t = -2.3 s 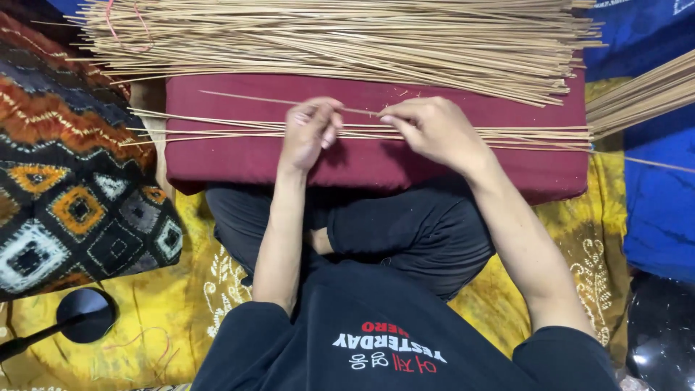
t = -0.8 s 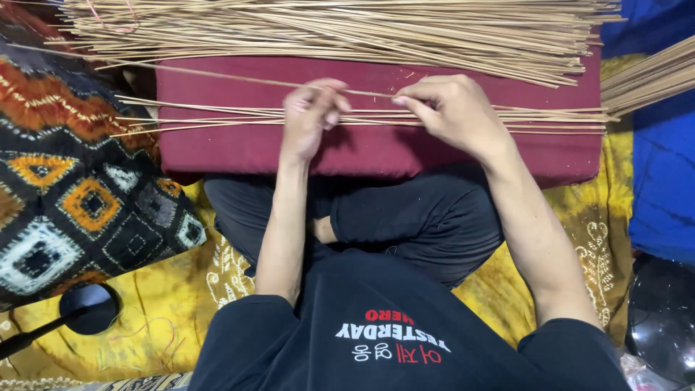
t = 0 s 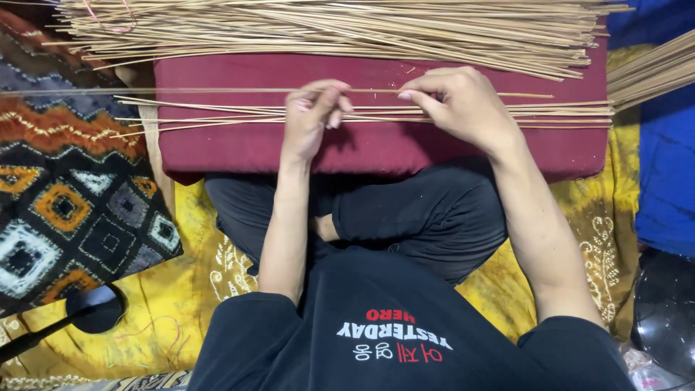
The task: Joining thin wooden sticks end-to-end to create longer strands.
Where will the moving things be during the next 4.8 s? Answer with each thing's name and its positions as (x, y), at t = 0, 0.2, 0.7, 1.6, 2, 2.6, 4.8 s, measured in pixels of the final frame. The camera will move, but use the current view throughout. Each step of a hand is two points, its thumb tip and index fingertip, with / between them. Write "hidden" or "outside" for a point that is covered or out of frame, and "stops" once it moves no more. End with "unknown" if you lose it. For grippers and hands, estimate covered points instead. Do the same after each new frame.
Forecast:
thin wooden stick: (276, 90) (259, 83) (237, 89) (234, 105) (230, 93) (232, 104) (279, 93)
left hand: (337, 89)/(347, 88) (308, 83)/(319, 80) (328, 88)/(338, 85) (358, 102)/(370, 94) (342, 89)/(352, 84) (368, 103)/(375, 96) (344, 91)/(365, 81)
right hand: (402, 97)/(400, 91) (409, 87)/(408, 87) (409, 92)/(405, 91) (396, 101)/(391, 98) (401, 90)/(398, 87) (395, 103)/(388, 109) (397, 93)/(398, 68)

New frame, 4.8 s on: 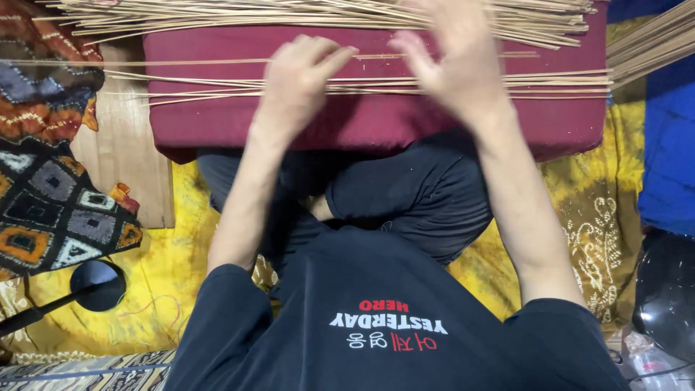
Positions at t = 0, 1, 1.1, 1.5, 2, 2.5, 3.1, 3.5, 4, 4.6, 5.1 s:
small bundle of thin wooden sticks: (358, 86) (361, 95) (367, 95) (376, 85) (375, 72) (388, 74) (388, 78) (348, 88) (349, 81) (306, 92) (324, 82)
left hand: (330, 60)/(350, 48) (339, 91)/(336, 93) (336, 90)/(332, 93) (336, 89)/(330, 84) (347, 80)/(334, 83) (370, 78)/(350, 82) (379, 83)/(360, 87) (384, 88)/(366, 88) (387, 85)/(381, 78) (376, 86)/(378, 86) (354, 82)/(352, 86)
right hand: (382, 59)/(382, 31) (439, 107)/(435, 97) (435, 104)/(436, 94) (431, 80)/(433, 91) (399, 74)/(422, 76) (683, 61)/(676, 53) (686, 85)/outside (643, 69)/(625, 42) (640, 68)/(623, 34) (525, 66)/(548, 28) (462, 87)/(450, 74)

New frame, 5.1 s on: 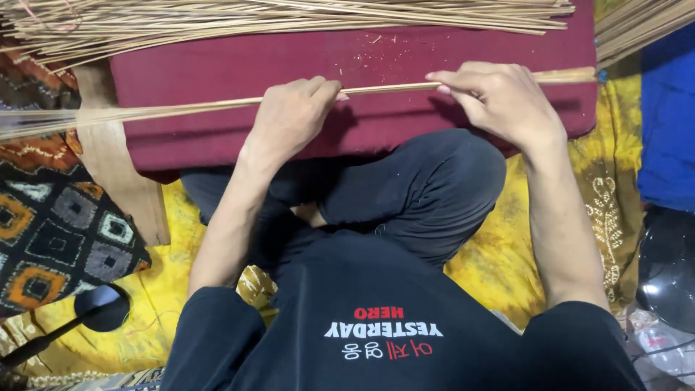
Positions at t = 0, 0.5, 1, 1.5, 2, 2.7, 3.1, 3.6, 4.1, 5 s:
small bundle of thin wooden sticks: (299, 97) (301, 100) (327, 98) (332, 106) (329, 97) stops
left hand: (331, 93)/(328, 97) (324, 98)/(320, 95) (312, 99)/(319, 91) (319, 111)/(325, 96) (315, 100)/(318, 101) (313, 98)/(317, 97) (314, 99)/(314, 99) (320, 86)/(313, 82) (326, 65)/(322, 63) (292, 8)/outside
right hand: (442, 90)/(429, 76) (386, 99)/(372, 77) (382, 97)/(366, 80) (400, 99)/(377, 98) (393, 95)/(382, 89) (398, 95)/(398, 93) (396, 98)/(395, 95) (390, 37)/(397, 21) (390, 4)/(391, 2) outside

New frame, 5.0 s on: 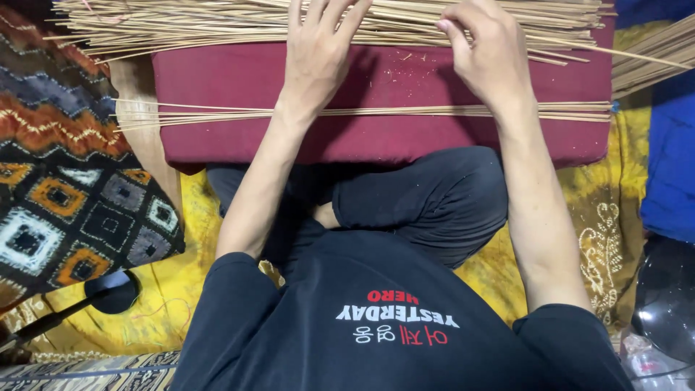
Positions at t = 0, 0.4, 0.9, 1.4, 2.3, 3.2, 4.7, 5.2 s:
thin wooden stick: (434, 24) (404, 15) (310, 74) (281, 95) (275, 102) (293, 92) (303, 93) (275, 96)
left hand: (335, 25)/outside (336, 17)/(362, 8) (347, 68)/(354, 63) (343, 84)/(342, 91) (351, 89)/(353, 97) (348, 90)/(352, 91) (364, 85)/(368, 85) (344, 83)/(346, 87)
right hand: (446, 22)/(445, 22) (453, 17)/(451, 23) (404, 54)/(404, 52) (390, 75)/(384, 74) (399, 80)/(396, 75) (400, 76)/(399, 70) (393, 84)/(385, 78) (406, 73)/(396, 69)

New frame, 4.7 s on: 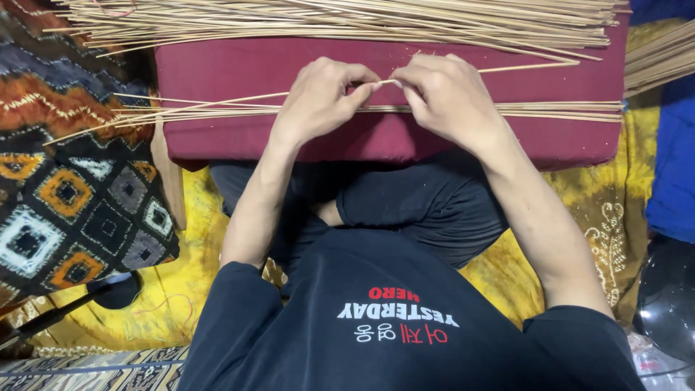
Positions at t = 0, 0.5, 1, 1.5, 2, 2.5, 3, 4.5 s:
thin wooden stick: (309, 91) (281, 93) (276, 96) (266, 100) (275, 96) (282, 97) (278, 98) (276, 89)
left hand: (373, 83)/(376, 83) (352, 81)/(354, 85) (355, 81)/(357, 86) (355, 84)/(358, 88) (348, 86)/(349, 93) (362, 88)/(367, 91) (358, 85)/(364, 86) (346, 85)/(329, 93)
right hand: (402, 82)/(394, 76) (415, 71)/(405, 66) (413, 74)/(393, 68) (414, 76)/(394, 69) (401, 81)/(389, 77) (396, 85)/(381, 82) (405, 78)/(390, 74) (407, 79)/(401, 76)

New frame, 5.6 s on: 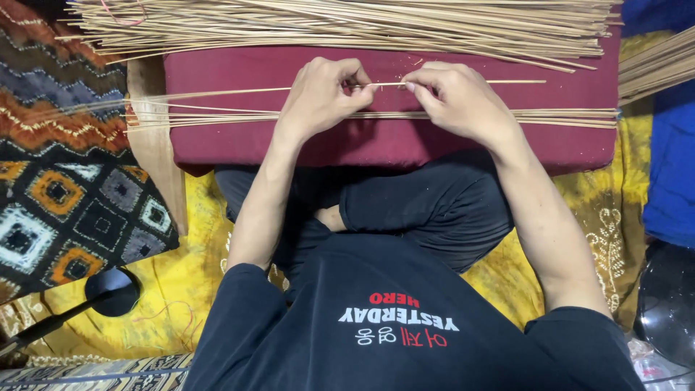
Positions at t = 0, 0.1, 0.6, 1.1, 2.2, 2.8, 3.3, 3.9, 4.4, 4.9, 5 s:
thin wooden stick: (288, 89) (289, 89) (285, 93) (289, 94) (292, 94) (281, 92) (264, 90) (275, 93) (271, 91) (269, 84) (270, 85)
left hand: (370, 89)/(364, 92) (366, 89)/(370, 90) (364, 92)/(367, 97) (363, 92)/(373, 92) (373, 93)/(361, 100) (373, 89)/(371, 92) (370, 88)/(361, 93) (363, 91)/(372, 89) (376, 85)/(368, 91) (374, 89)/(396, 76) (379, 87)/(395, 77)
right hand: (409, 86)/(403, 82) (410, 84)/(405, 81) (406, 87)/(401, 86) (410, 86)/(403, 85) (407, 89)/(402, 87) (410, 85)/(404, 81) (409, 82)/(412, 84) (415, 79)/(418, 86) (415, 80)/(417, 84) stops

